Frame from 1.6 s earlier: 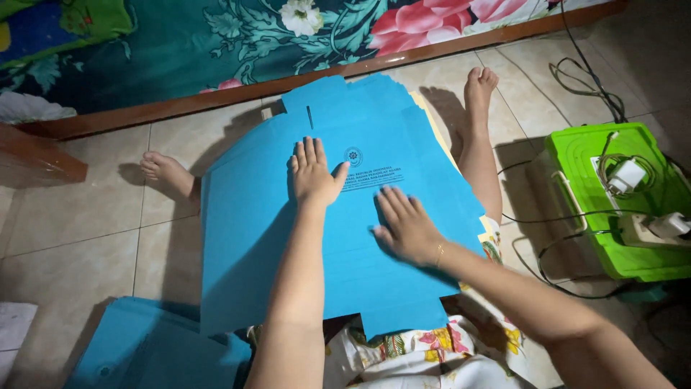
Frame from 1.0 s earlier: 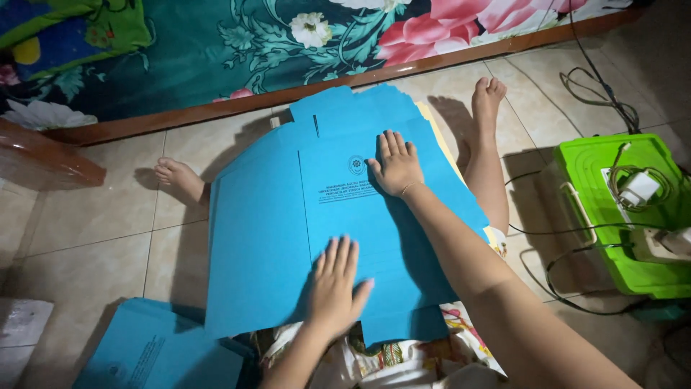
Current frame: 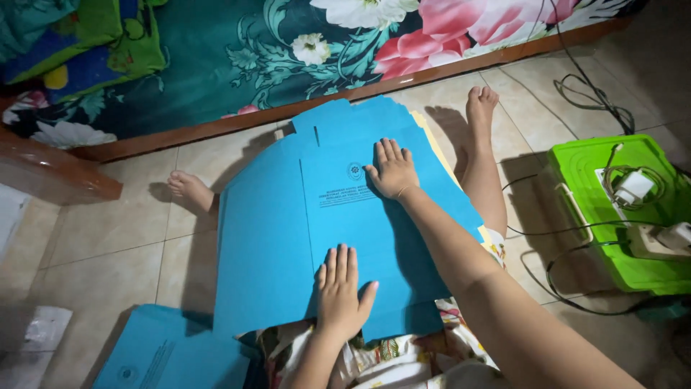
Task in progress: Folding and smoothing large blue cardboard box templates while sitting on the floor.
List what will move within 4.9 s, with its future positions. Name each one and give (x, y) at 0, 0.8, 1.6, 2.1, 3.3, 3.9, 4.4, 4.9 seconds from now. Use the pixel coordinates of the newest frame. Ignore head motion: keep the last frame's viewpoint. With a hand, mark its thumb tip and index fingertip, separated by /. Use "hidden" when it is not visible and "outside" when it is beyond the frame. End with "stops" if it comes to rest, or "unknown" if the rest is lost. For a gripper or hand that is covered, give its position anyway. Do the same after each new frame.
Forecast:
blue printed cardboard folder: (378, 225) (375, 223) (384, 227) (379, 221) (377, 223) (377, 220) (389, 231) (351, 233)
left hand: (375, 283)/(351, 251) (379, 256)/(347, 231) (346, 174)/(316, 158) (368, 273)/(340, 245) (355, 207)/(326, 184) (371, 271)/(341, 245) (368, 290)/(344, 266) (321, 329)/(303, 309)
right hand: (369, 166)/(380, 142) (383, 248)/(393, 213) (372, 165)/(389, 144) (370, 167)/(387, 145) (362, 176)/(379, 153) (364, 173)/(380, 150) (426, 295)/(433, 258) (427, 278)/(425, 251)

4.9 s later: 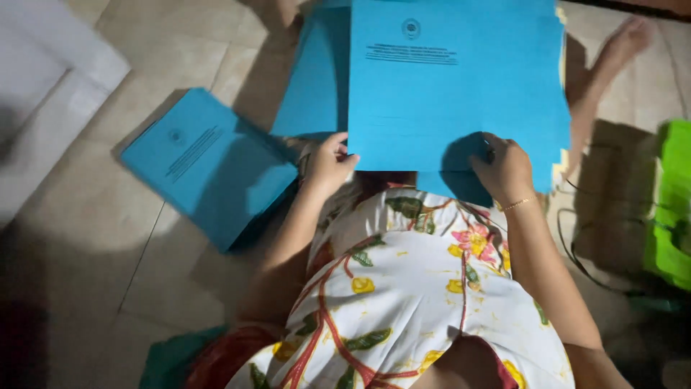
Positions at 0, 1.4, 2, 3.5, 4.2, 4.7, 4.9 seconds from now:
blue printed cardboard folder: (430, 84) (206, 155) stops
blue printed cardboard folder: (315, 76) (315, 76) (401, 87) (389, 103) (382, 112) (376, 117) (379, 117)
left hand: (357, 159)/(348, 138) (317, 166)/(308, 131) (385, 177)/(413, 135) (408, 157)/(411, 139) (417, 153)/(417, 138) (291, 139)/(259, 138) (260, 141)/(242, 133)
right hand: (472, 162)/(483, 138) (423, 150)/(423, 125) (493, 195)/(499, 162) (503, 57)/(503, 43) (483, 32)/(493, 25) (479, 44)/(486, 37) (481, 42)/(491, 36)

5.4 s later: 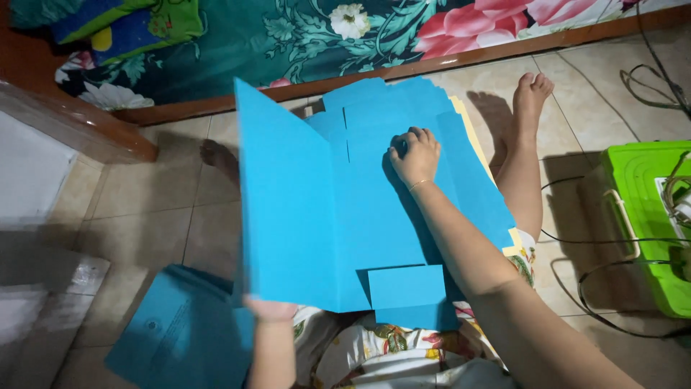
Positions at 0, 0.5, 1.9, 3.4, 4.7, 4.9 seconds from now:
blue printed cardboard folder: (340, 216) (401, 217) (413, 226) (410, 222) (406, 222) (403, 215)
left hand: (282, 245)/(297, 225) (379, 163)/(361, 152) (381, 162)/(353, 143) (373, 158)/(348, 141) (381, 183)/(356, 157) (408, 290)/(405, 244)
right hand: (391, 150)/(399, 143) (525, 63)/(537, 68) (410, 168)/(424, 138) (423, 262)/(432, 225) (400, 146)/(416, 124) (399, 144)/(414, 124)

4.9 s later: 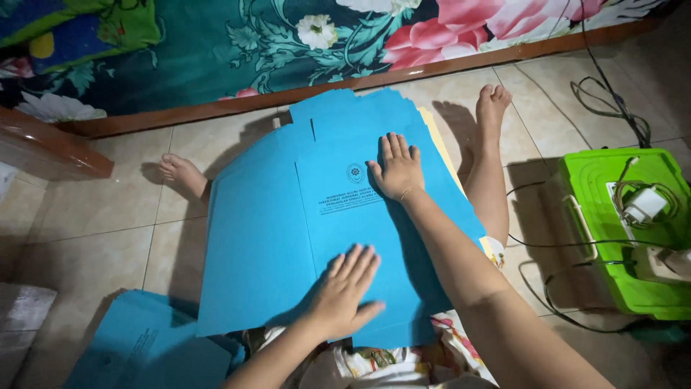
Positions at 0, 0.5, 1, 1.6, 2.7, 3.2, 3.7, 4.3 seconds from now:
left hand: (383, 304)/(379, 258) (334, 183)/(309, 161) (367, 256)/(332, 230) (360, 255)/(335, 231) (337, 165)/(310, 151) (358, 170)/(352, 147) (366, 259)/(348, 228) (365, 270)/(340, 242)
right hand: (371, 158)/(385, 139) (368, 161)/(383, 140) (373, 178)/(385, 154) (391, 302)/(386, 260) (378, 155)/(398, 136) (359, 166)/(360, 145) (376, 155)/(395, 138) (398, 281)/(413, 247)

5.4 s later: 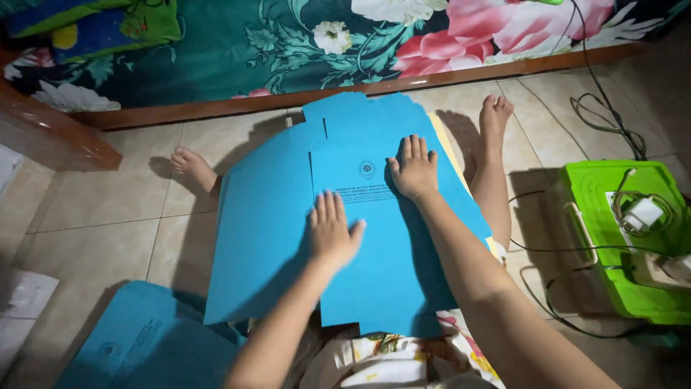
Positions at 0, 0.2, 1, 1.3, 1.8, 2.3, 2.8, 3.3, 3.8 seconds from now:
left hand: (363, 221)/(336, 195) (349, 164)/(321, 147) (359, 221)/(333, 196) (370, 257)/(343, 230) (388, 269)/(366, 237) (378, 277)/(357, 244) (373, 269)/(344, 239) (364, 173)/(360, 151) (359, 198)/(343, 177)
right hand: (391, 157)/(408, 139) (392, 158)/(409, 139) (392, 160)/(408, 142) (388, 167)/(401, 149) (396, 273)/(408, 241) (389, 275)/(396, 240) (386, 155)/(402, 138) (369, 166)/(370, 146) (377, 158)/(400, 142)

